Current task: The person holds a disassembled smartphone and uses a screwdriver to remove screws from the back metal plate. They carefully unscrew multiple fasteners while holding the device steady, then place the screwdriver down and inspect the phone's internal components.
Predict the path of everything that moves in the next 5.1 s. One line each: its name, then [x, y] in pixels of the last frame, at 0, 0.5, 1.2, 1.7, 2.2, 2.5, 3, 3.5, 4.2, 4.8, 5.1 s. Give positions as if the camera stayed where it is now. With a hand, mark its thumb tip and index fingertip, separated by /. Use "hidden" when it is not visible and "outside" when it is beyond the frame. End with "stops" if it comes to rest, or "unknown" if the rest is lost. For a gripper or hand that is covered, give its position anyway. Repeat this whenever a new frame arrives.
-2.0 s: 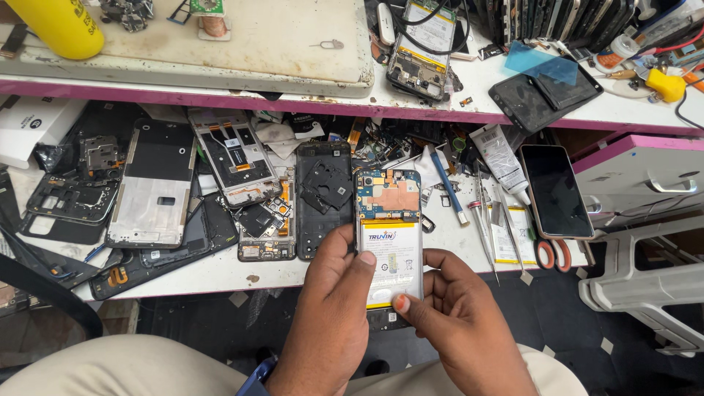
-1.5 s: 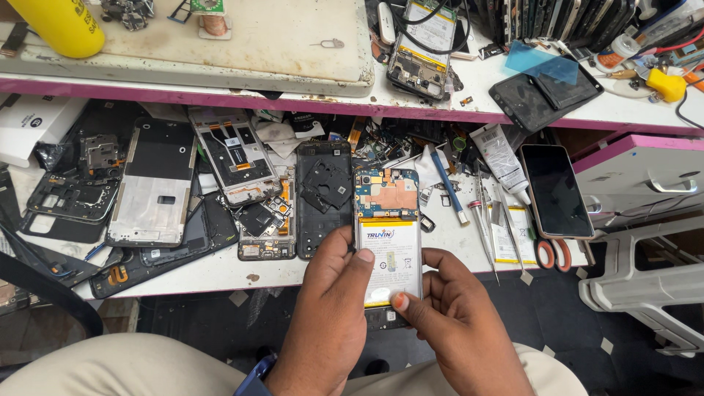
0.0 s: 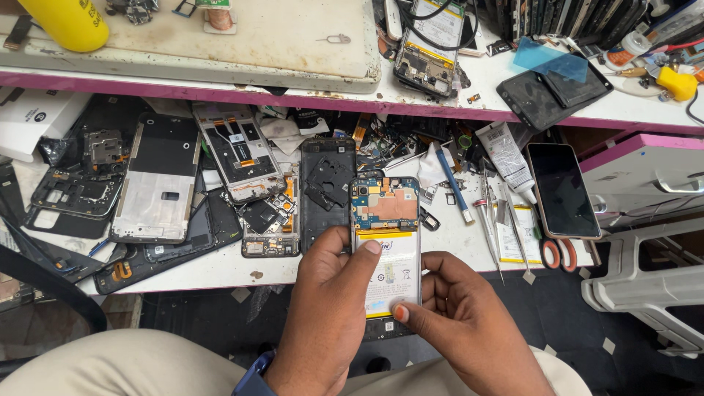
opened smartphone with white battery: [386, 257] [391, 265] [400, 276] [411, 275] [417, 277] [419, 284] [382, 270] [327, 239] [327, 237] [298, 225] [261, 206]
silver screwdriver with red cap: [489, 236] [489, 236] [489, 236] [489, 236] [489, 236] [489, 236] [489, 236] [487, 230] [492, 234] [504, 237] [480, 239]
left hand: [371, 245]/[386, 238] [377, 246]/[391, 244] [400, 264]/[401, 251] [412, 271]/[400, 262] [415, 269]/[405, 261] [419, 273]/[415, 263] [373, 245]/[388, 235] [309, 217]/[318, 189] [310, 226]/[320, 205] [284, 221]/[287, 195] [242, 205]/[243, 173]
right hand: [398, 311]/[400, 273] [412, 283]/[411, 266] [440, 261]/[431, 244] [438, 264]/[435, 244] [439, 266]/[434, 250] [443, 266]/[438, 253] [483, 248]/[485, 232] [485, 252]/[505, 235] [486, 241]/[484, 229] [487, 241]/[481, 233] [464, 251]/[454, 240]

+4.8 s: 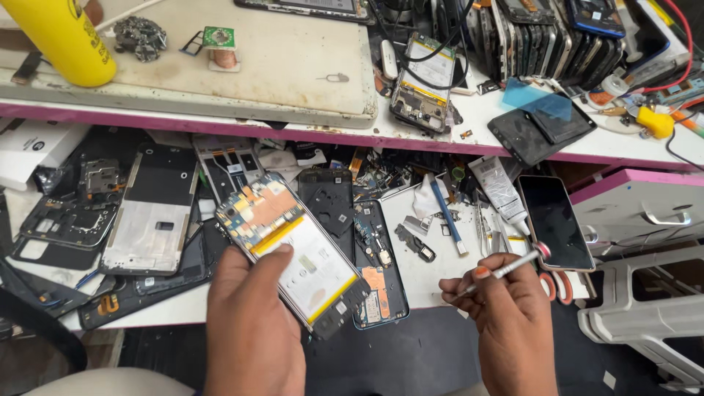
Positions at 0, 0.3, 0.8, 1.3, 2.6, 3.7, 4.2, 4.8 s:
opened smartphone with white battery: [294, 255] [257, 237] [273, 245] [275, 244] [241, 237] [329, 269] [330, 250] [276, 240]
silver screwdriver with red cap: [504, 270] [480, 271] [427, 282] [468, 270] [480, 271] [466, 273] [464, 265] [369, 258]
black motherboard cover plate: [329, 209] [329, 209] [329, 209] [329, 209] [329, 209] [329, 209] [329, 209] [302, 233]
blue-edged phone back housing: [380, 264] [380, 264] [384, 270] [415, 262] [432, 264] [417, 261] [413, 248] [411, 239]
left hand: [280, 251]/[283, 225] [238, 236]/[240, 203] [254, 241]/[259, 210] [259, 243]/[261, 214] [225, 234]/[226, 210] [322, 261]/[314, 235] [315, 252]/[314, 229] [254, 226]/[263, 204]
right hand: [485, 272]/[478, 263] [462, 282]/[451, 271] [412, 281]/[421, 277] [453, 273]/[459, 276] [470, 278]/[471, 273] [448, 273]/[448, 262] [450, 244]/[459, 242] [361, 260]/[377, 210]

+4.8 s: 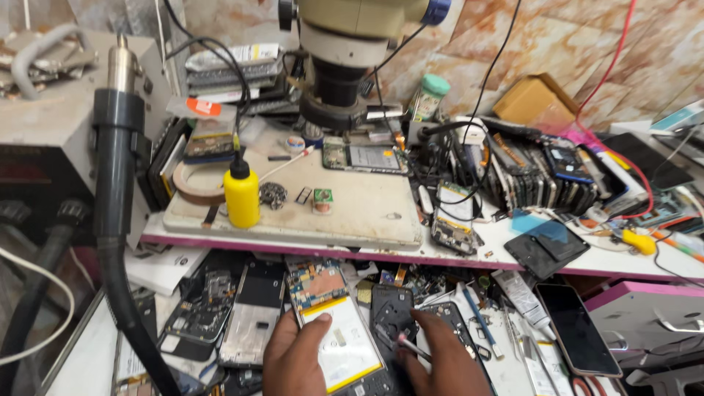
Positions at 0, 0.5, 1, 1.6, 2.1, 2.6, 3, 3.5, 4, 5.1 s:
opened smartphone with white battery: [338, 332] [337, 330] [364, 347] [408, 378] [414, 383] [426, 385] outside outside outside outside
silver screwdriver with red cap: [418, 351] [411, 336] [520, 389] hidden hidden outside outside outside outside outside
black motherboard cover plate: [393, 320] [386, 322] [438, 344] [503, 372] [493, 364] [531, 358] [517, 362] [510, 360] [501, 355] [490, 375]
left hand: [322, 319]/[326, 301] [325, 317]/[325, 295] [364, 344]/[360, 318] outside/[428, 393] outside outside outside/[420, 365] outside/[438, 367] [438, 394]/[454, 393] [433, 394]/[445, 395]
right hand: [406, 355]/[417, 307] [412, 347]/[408, 309] [514, 382]/[523, 376] outside outside/[525, 387] outside/[550, 382] [529, 395]/[535, 380] [518, 389]/[521, 374] [498, 394]/[503, 379] outside

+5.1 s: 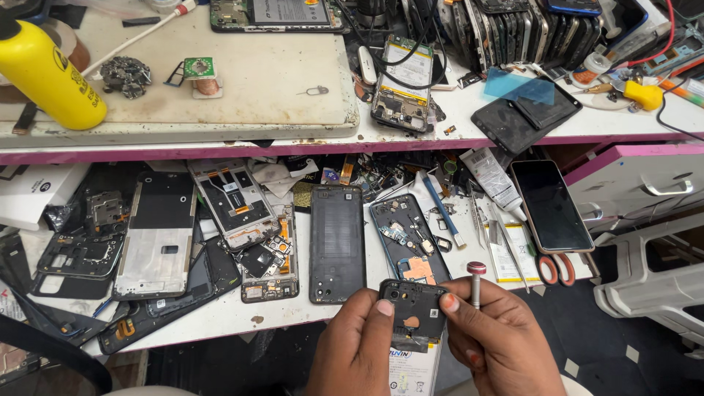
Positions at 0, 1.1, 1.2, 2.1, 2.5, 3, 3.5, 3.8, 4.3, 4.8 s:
opened smartphone with white battery: [408, 350] [454, 381] [451, 378] [488, 384] [490, 385] [494, 383] [494, 381] [492, 380] [491, 380] [478, 373]
silver screwdriver with red cap: [475, 294] [499, 315] [506, 287] [453, 277] [449, 278] [457, 267] [453, 268] [458, 267] [459, 268] [484, 258]
black motherboard cover plate: [414, 310] [457, 358] [452, 352] [492, 374] [494, 376] [496, 373] [496, 372] [494, 370] [493, 371] [480, 357]
loose circuit board with copper foil: [417, 271] [417, 271] [417, 271] [421, 264] [424, 263] [430, 242] stops
left hand: [383, 302]/[399, 299] [429, 353]/[435, 360] [423, 349]/[422, 366] [456, 365]/[446, 392] [456, 366]/[447, 393] [459, 364]/[447, 391] [460, 362]/[448, 390] [457, 361]/[449, 387] [457, 360]/[449, 388] [446, 351]/[447, 369]
right hand: [452, 301]/[437, 295] [486, 332]/[475, 331] [475, 296]/[468, 287] [422, 290]/[446, 258] [428, 290]/[440, 254] [443, 267]/[451, 254] [440, 272]/[447, 259] [446, 269]/[450, 259] [449, 273]/[444, 269] [474, 263]/[467, 258]

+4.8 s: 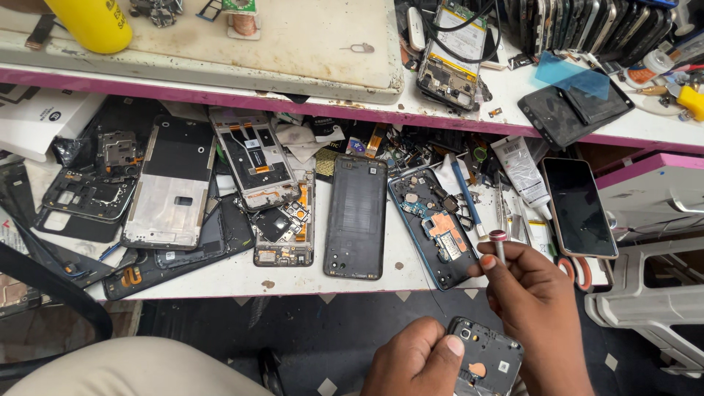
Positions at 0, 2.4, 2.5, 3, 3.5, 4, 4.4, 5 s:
opened smartphone with white battery: [481, 366] [481, 371] [489, 378] [470, 367] [458, 366] [449, 368] [454, 387] [448, 369]
silver screwdriver with red cap: [500, 254] [522, 344] [529, 356] [514, 347] [499, 341] [476, 325] [480, 322] [486, 308]
black motherboard cover plate: [484, 351] [482, 366] [489, 373] [470, 365] [459, 362] [453, 350] [458, 360] [453, 339]
right hand: [490, 257]/[482, 252] [510, 354]/[502, 343] [519, 365]/[503, 353] [497, 356]/[501, 380] [485, 358]/[484, 356] [467, 332]/[466, 318] [457, 341]/[449, 344] [464, 327]/[455, 327]

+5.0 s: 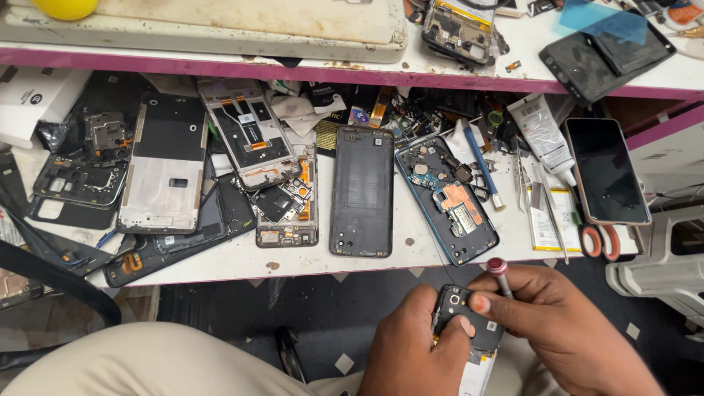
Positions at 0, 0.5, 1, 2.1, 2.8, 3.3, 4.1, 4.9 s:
opened smartphone with white battery: [464, 348] [460, 346] [456, 339] [454, 329] [441, 334] [432, 319] [437, 315] [430, 317]
silver screwdriver with red cap: [504, 285] [523, 291] [519, 277] [512, 270] [555, 263] [548, 235] [585, 246] [583, 228]
black motherboard cover plate: [469, 318] [463, 312] [458, 300] [455, 275] [438, 280] [420, 255] [425, 249] [428, 253]
left hand: [462, 321]/[440, 321] [454, 315]/[441, 309] [451, 304]/[448, 289] [432, 288]/[454, 288] [431, 289]/[436, 274] [415, 269]/[420, 257] [409, 273]/[427, 254] [427, 293]/[421, 242]
right hand: [481, 305]/[471, 305] [509, 312]/[498, 303] [494, 299]/[491, 293] [490, 292]/[480, 276] [577, 234]/[535, 244] [571, 220]/[532, 223] [567, 246]/[571, 233] [570, 230]/[601, 196]

